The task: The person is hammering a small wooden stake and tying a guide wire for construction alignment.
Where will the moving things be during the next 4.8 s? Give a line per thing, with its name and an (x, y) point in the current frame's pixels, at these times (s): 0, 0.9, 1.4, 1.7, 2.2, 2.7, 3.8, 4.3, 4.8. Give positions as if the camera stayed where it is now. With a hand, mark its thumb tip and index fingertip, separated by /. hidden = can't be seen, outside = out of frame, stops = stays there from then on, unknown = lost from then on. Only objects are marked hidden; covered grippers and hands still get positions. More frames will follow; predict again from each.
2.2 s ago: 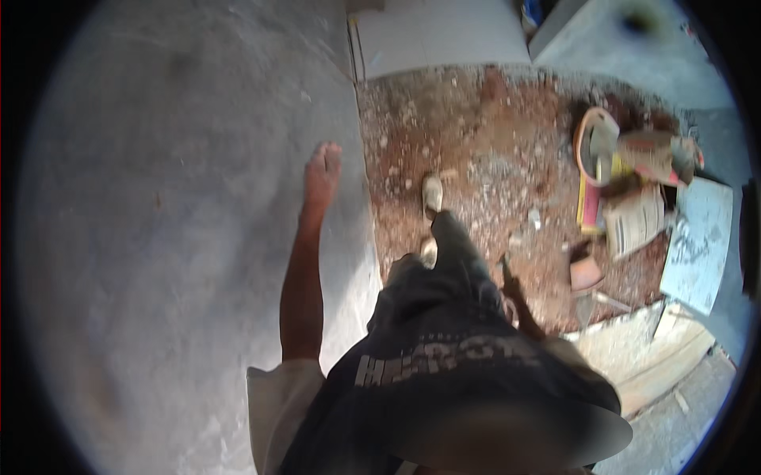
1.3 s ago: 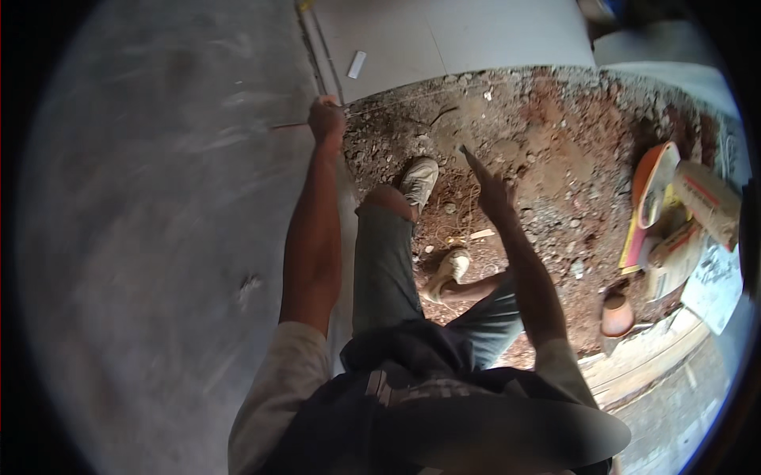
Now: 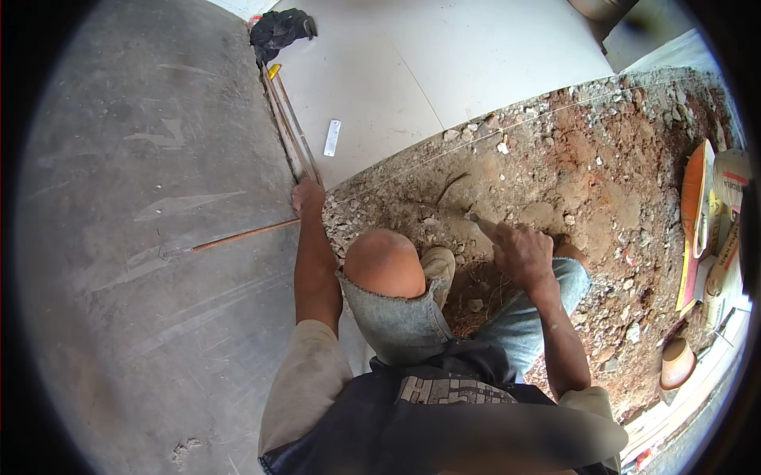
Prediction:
claw hammer with wooden handle: (487, 229) (523, 267) (501, 270) (494, 267) (490, 261) (485, 260) (498, 255) (500, 254) (481, 287)
thin brown stake: (295, 128) (247, 73) (429, 102) (425, 99) (429, 99) (427, 92) (374, 112) (429, 111) (429, 99)
small dark nail: hidden hidden hidden hidden hidden hidden (349, 110) (404, 110) hidden
left hand: (316, 180)/(309, 185) (158, 21)/(154, 11) outside outside (404, 3)/(407, 5) (392, 2)/(401, 4) (298, 32)/(332, 16) (383, 24)/(403, 12) (415, 3)/outside
right hand: (500, 246)/(501, 234) (506, 250)/(510, 237) (508, 253)/(512, 239) (507, 251)/(511, 237) (509, 251)/(513, 240) (507, 254)/(512, 244) (507, 255)/(511, 244) (507, 257)/(512, 246) (475, 202)/(478, 190)

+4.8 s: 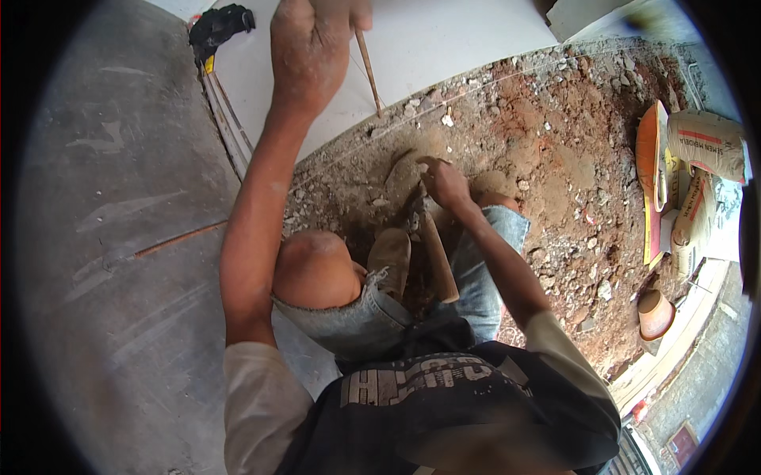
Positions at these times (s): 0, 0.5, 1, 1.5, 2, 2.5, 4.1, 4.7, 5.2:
claw hammer with wooden handle: (435, 249) (435, 249) (435, 249) (445, 247) (438, 250) (495, 250) outside outside outside
thin brown stake: (366, 59) (360, 38) (358, 30) (361, 25) (364, 37) (375, 44) (366, 62) (401, 56) (369, 64)
small dark nail: hidden hidden hidden (346, 40) hidden hidden hidden (378, 70) hidden
left hand: outside outside outside outside outside outside (363, 13)/(373, 17) (371, 9)/(385, 17) (380, 17)/(391, 26)
right hand: (423, 179)/(425, 167) (376, 149)/(387, 133) (378, 210)/(389, 199) (419, 228)/(433, 203) (419, 228)/(433, 205) (443, 208)/(446, 184) (446, 16)/outside outside unknown

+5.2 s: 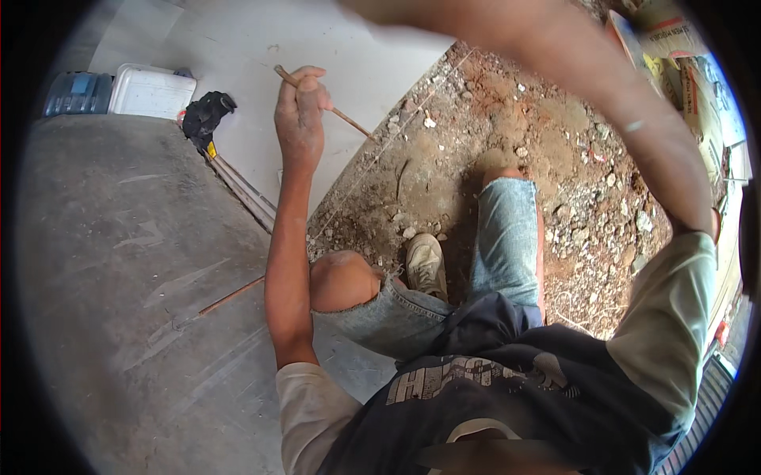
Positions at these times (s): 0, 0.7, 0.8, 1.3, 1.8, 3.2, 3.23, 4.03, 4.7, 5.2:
claw hammer with wooden handle: (309, 12) (354, 44) (359, 48) (311, 67) (199, 1) outside outside (385, 53) (356, 46) (326, 48)
thin brown stake: (329, 108) (336, 107) (352, 108) (323, 109) (349, 101) (368, 99) (369, 92) (395, 96) (405, 91) (378, 96)
left hand: (318, 71)/(333, 70) (335, 70)/(347, 68) (343, 68)/(350, 67) (337, 86)/(339, 82) (336, 84)/(344, 87) (336, 91)/(345, 99) (338, 86)/(347, 94) (341, 86)/(346, 96) (344, 88)/(346, 98) (339, 93)/(345, 102)

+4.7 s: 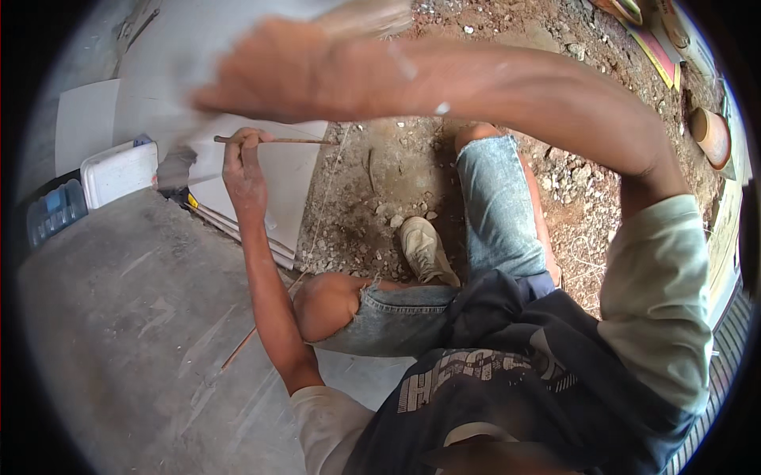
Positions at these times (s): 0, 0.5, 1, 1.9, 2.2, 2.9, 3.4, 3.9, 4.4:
claw hammer with wooden handle: (220, 113) (190, 138) (208, 121) (242, 93) (297, 117) (564, 177) (600, 160) stops
thin brown stake: (279, 140) (248, 165) (255, 150) (269, 150) (285, 155) (331, 170) (342, 169) stops
white guide string: (583, 258) (583, 258) (583, 258) (583, 258) (583, 258) (583, 258) (625, 268) (631, 264) (560, 243)
left hand: (252, 136)/(262, 140) (251, 142)/(263, 144) (256, 127)/(267, 129) (258, 138)/(266, 133) (255, 143)/(266, 142) (242, 136)/(252, 130) (304, 228)/(305, 223) (308, 214)/(299, 200) (527, 187)/(510, 143)

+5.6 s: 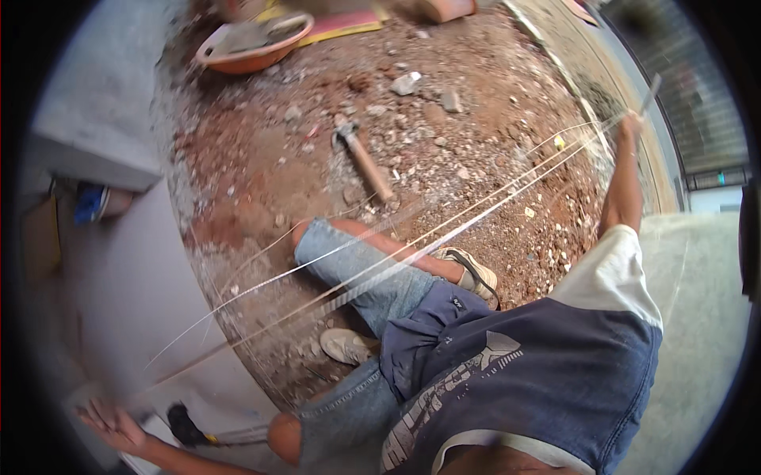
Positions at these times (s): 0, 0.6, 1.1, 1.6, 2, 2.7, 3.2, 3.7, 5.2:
white guide string: (380, 261) (161, 372) (171, 261) (134, 347) (178, 351) (173, 295) (199, 435) (272, 419) outside
left hand: (86, 409)/(72, 391) (138, 348)/(111, 314) (163, 423)/(163, 416) (102, 428)/(106, 424) unknown
right hand: (629, 109)/(627, 111) (204, 329)/(172, 311) outside (510, 46)/(505, 28) (287, 205)/(245, 155) (412, 48)/(419, 63) (207, 378)/(142, 341) (234, 420)/(202, 431) (169, 411)/(166, 407)

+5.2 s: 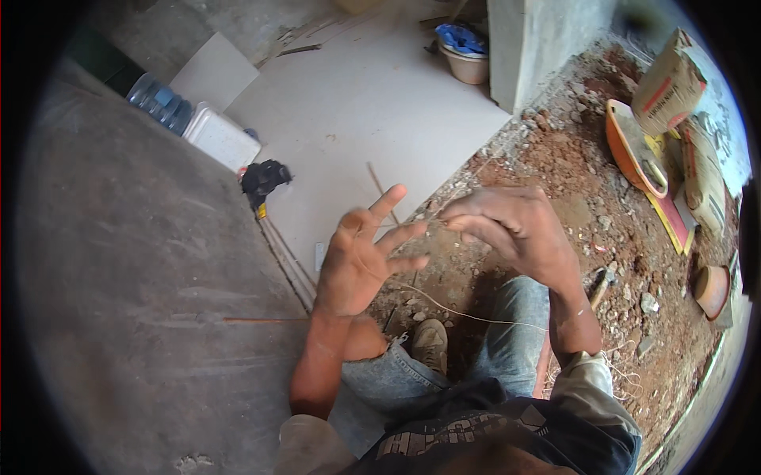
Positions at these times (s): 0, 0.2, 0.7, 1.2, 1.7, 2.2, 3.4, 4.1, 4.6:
white guide string: (458, 312) (490, 299) (503, 295) (620, 341) (603, 337) (589, 332) (594, 331) (589, 336) (584, 331)
left hand: (341, 245)/(375, 224) (383, 239)/(417, 230) (408, 236)/(411, 243) (411, 254)/(415, 256) (428, 267)/(427, 262) (427, 265)/(426, 260) (430, 251)/(430, 251) (420, 241)/(420, 239) (427, 254)/(427, 250)
right hand: (454, 230)/(450, 223) (447, 220)/(440, 212) (450, 245)/(438, 250) (445, 245)/(442, 234) (442, 277)/(441, 268) (443, 277)/(446, 273) (459, 243)/(465, 244) (463, 280)/(457, 266) (462, 272)/(463, 254)

